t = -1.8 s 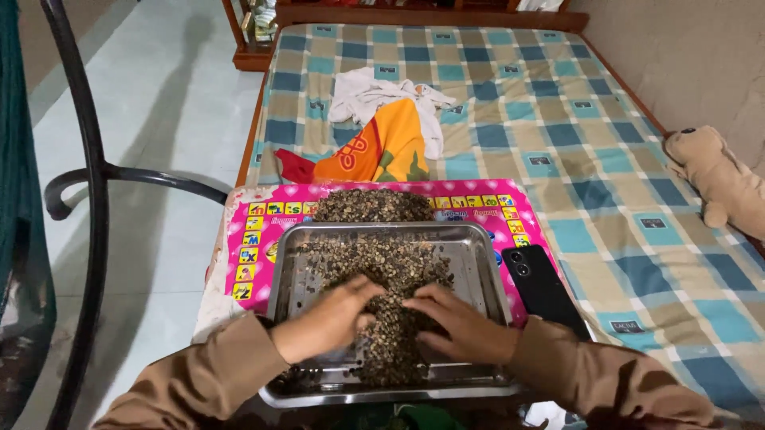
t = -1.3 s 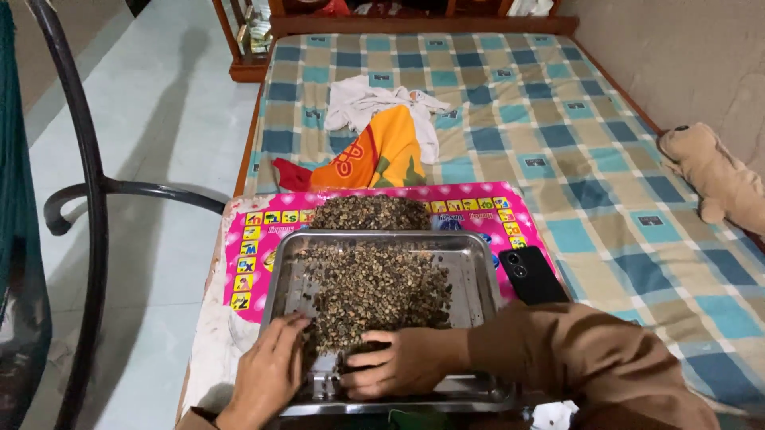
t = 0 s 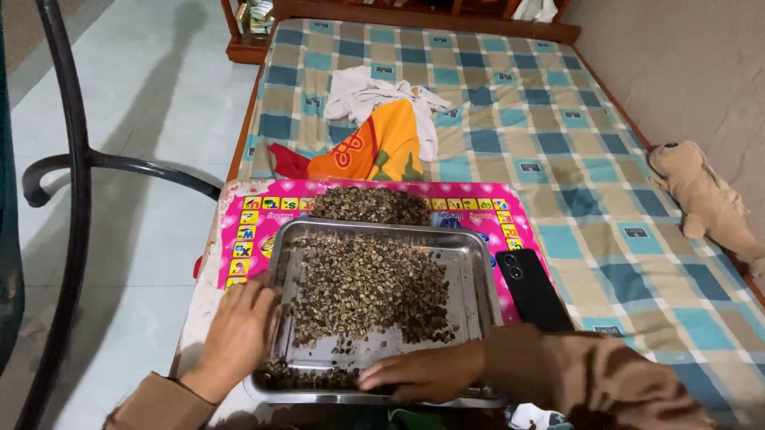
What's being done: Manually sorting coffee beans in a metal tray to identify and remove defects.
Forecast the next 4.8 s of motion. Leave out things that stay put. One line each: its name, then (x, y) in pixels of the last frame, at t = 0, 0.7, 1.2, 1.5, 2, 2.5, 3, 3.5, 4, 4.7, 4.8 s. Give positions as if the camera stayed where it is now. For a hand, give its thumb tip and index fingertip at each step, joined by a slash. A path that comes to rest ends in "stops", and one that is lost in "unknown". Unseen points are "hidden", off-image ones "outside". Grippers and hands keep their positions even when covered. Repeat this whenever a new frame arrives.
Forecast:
batch of brown coffee beans: (365, 290) (357, 272) (366, 280) (368, 271) (377, 287) stops
left hand: (272, 312)/(276, 295) (297, 316)/(288, 287) (334, 328)/(306, 269) (385, 306)/(351, 255) (382, 272)/(382, 235) (375, 263)/(376, 265) (376, 259)/(380, 256) (366, 240)/(373, 238) (379, 273)/(381, 275) (364, 245)/(379, 240) (363, 244)/(378, 238)
right hand: (398, 399)/(367, 391) (334, 310)/(319, 281) (404, 379)/(375, 345) (397, 319)/(373, 284) (387, 255)/(391, 246) (393, 255)/(395, 256) (409, 254)/(395, 256) (391, 259)/(397, 263) (398, 243)/(392, 239) (411, 236)/(393, 232) (412, 236)/(393, 233)

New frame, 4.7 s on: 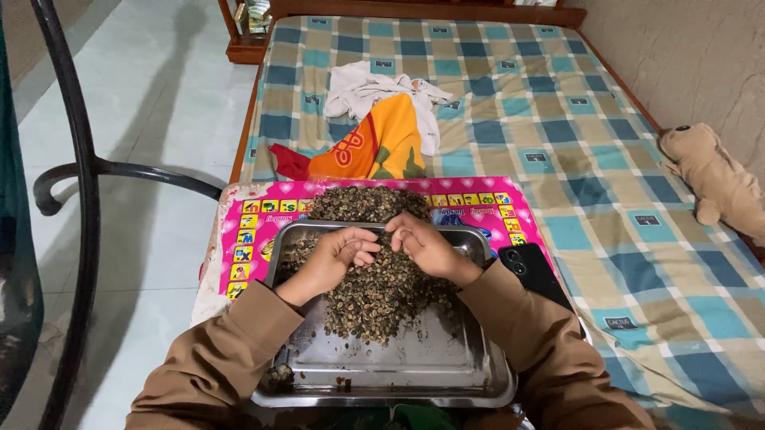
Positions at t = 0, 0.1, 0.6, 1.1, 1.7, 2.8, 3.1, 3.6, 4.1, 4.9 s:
left hand: (358, 243)/(373, 238) (357, 242)/(373, 236) (349, 251)/(375, 246) (379, 289)/(372, 278) (344, 220)/(350, 236) (354, 243)/(368, 242) (360, 235)/(364, 252) (370, 268)/(363, 271) (365, 243)/(363, 256) (354, 234)/(360, 243)
right hand: (406, 232)/(388, 228) (407, 232)/(388, 230) (389, 253)/(384, 248) (396, 231)/(396, 234) (385, 279)/(385, 274) (388, 246)/(386, 247) (407, 214)/(398, 221) (385, 283)/(382, 267) (408, 223)/(401, 230) (390, 269)/(377, 260)

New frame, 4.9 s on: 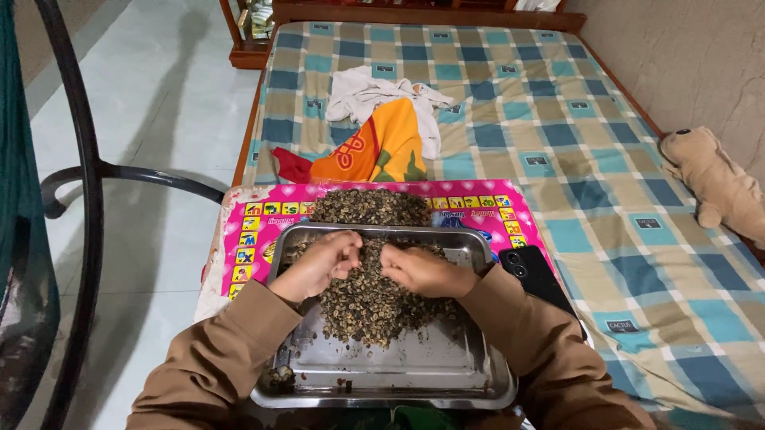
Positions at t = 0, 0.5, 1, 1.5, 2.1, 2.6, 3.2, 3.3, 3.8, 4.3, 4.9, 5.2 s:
left hand: (355, 234)/(360, 244) (364, 248)/(361, 262) (366, 275)/(361, 267) (360, 249)/(367, 256) (372, 253)/(364, 260) (367, 261)/(362, 264) (348, 235)/(358, 241) (342, 224)/(353, 235) (349, 218)/(354, 242) (355, 223)/(357, 247) (369, 280)/(364, 262) (366, 267)/(359, 265)
right hand: (391, 270)/(377, 261) (394, 244)/(382, 250) (391, 273)/(381, 263) (398, 254)/(388, 260) (387, 256)/(383, 256) (387, 255)/(380, 250) (389, 290)/(391, 285) (386, 279)/(389, 280) (385, 281)/(389, 282) (395, 248)/(382, 248) (385, 250)/(383, 243) (386, 278)/(386, 264)

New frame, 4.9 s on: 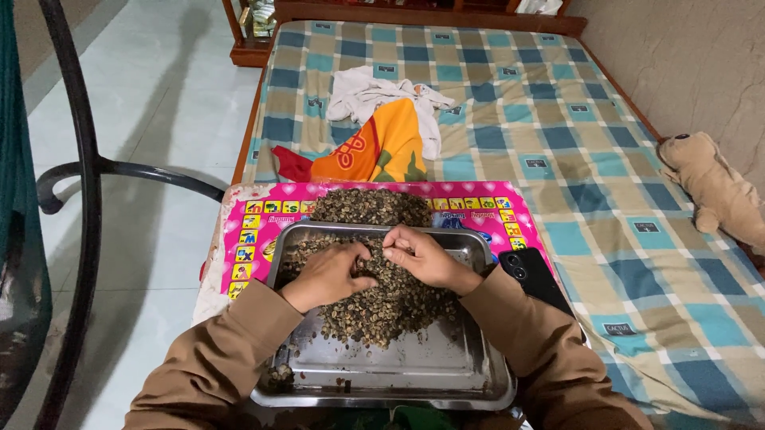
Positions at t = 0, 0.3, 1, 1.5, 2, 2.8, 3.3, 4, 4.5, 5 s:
left hand: (369, 280)/(365, 262) (366, 267)/(359, 265) (366, 258)/(362, 261) (364, 272)/(359, 263) (363, 279)/(357, 277) (359, 250)/(360, 250) (356, 249)/(358, 243) (362, 263)/(364, 253) (361, 275)/(356, 276) (363, 265)/(360, 264)
right hand: (386, 251)/(384, 243) (386, 279)/(386, 265) (396, 261)/(390, 264) (390, 272)/(386, 265) (390, 272)/(395, 272) (395, 262)/(389, 260) (397, 258)/(387, 261) (387, 270)/(386, 270) stops

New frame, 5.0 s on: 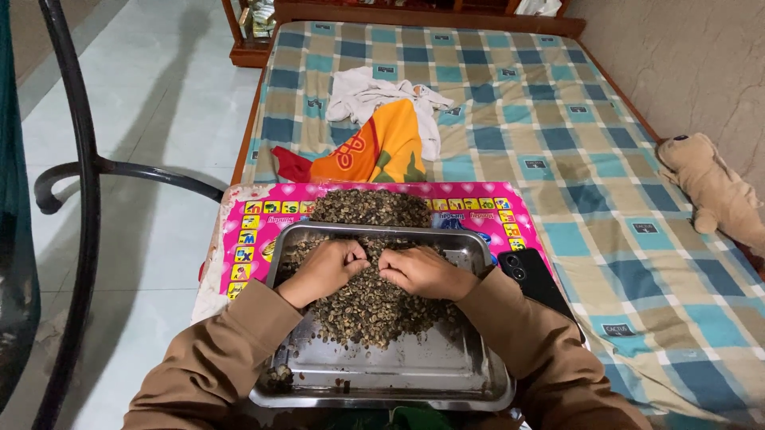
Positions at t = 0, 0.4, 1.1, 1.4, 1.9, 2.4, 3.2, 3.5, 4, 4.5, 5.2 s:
left hand: (363, 265)/(360, 264) (361, 267)/(360, 267) (362, 269)/(361, 267) (362, 269)/(360, 268) (358, 240)/(369, 243) (359, 237)/(367, 243) (363, 238)/(365, 257) stops
right hand: (386, 274)/(390, 272) (388, 273)/(390, 273) (387, 278)/(390, 274) (387, 276)/(391, 275) (393, 260)/(388, 269) (384, 282)/(384, 280) (383, 263)/(389, 261) (388, 254)/(385, 256) (385, 270)/(390, 272) (386, 271)/(393, 273) (385, 279)/(387, 271)

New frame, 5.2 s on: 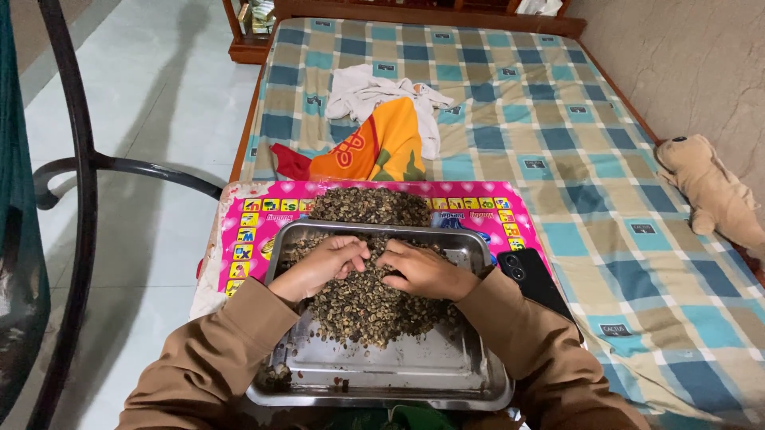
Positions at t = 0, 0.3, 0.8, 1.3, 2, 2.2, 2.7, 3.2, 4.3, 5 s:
left hand: (364, 242)/(367, 259) (365, 246)/(368, 261) (365, 247)/(367, 261) (364, 249)/(368, 262) (374, 293)/(364, 278) (373, 265)/(368, 273) (355, 235)/(370, 245) (370, 296)/(359, 283) (376, 296)/(373, 277) (368, 249)/(367, 260)
right hand: (385, 278)/(387, 270) (384, 278)/(390, 272) (385, 283)/(387, 265) (390, 281)/(393, 270) (392, 253)/(385, 253) (401, 238)/(386, 232) (386, 300)/(379, 293) (403, 240)/(386, 238) (396, 247)/(382, 247) (384, 291)/(383, 287)

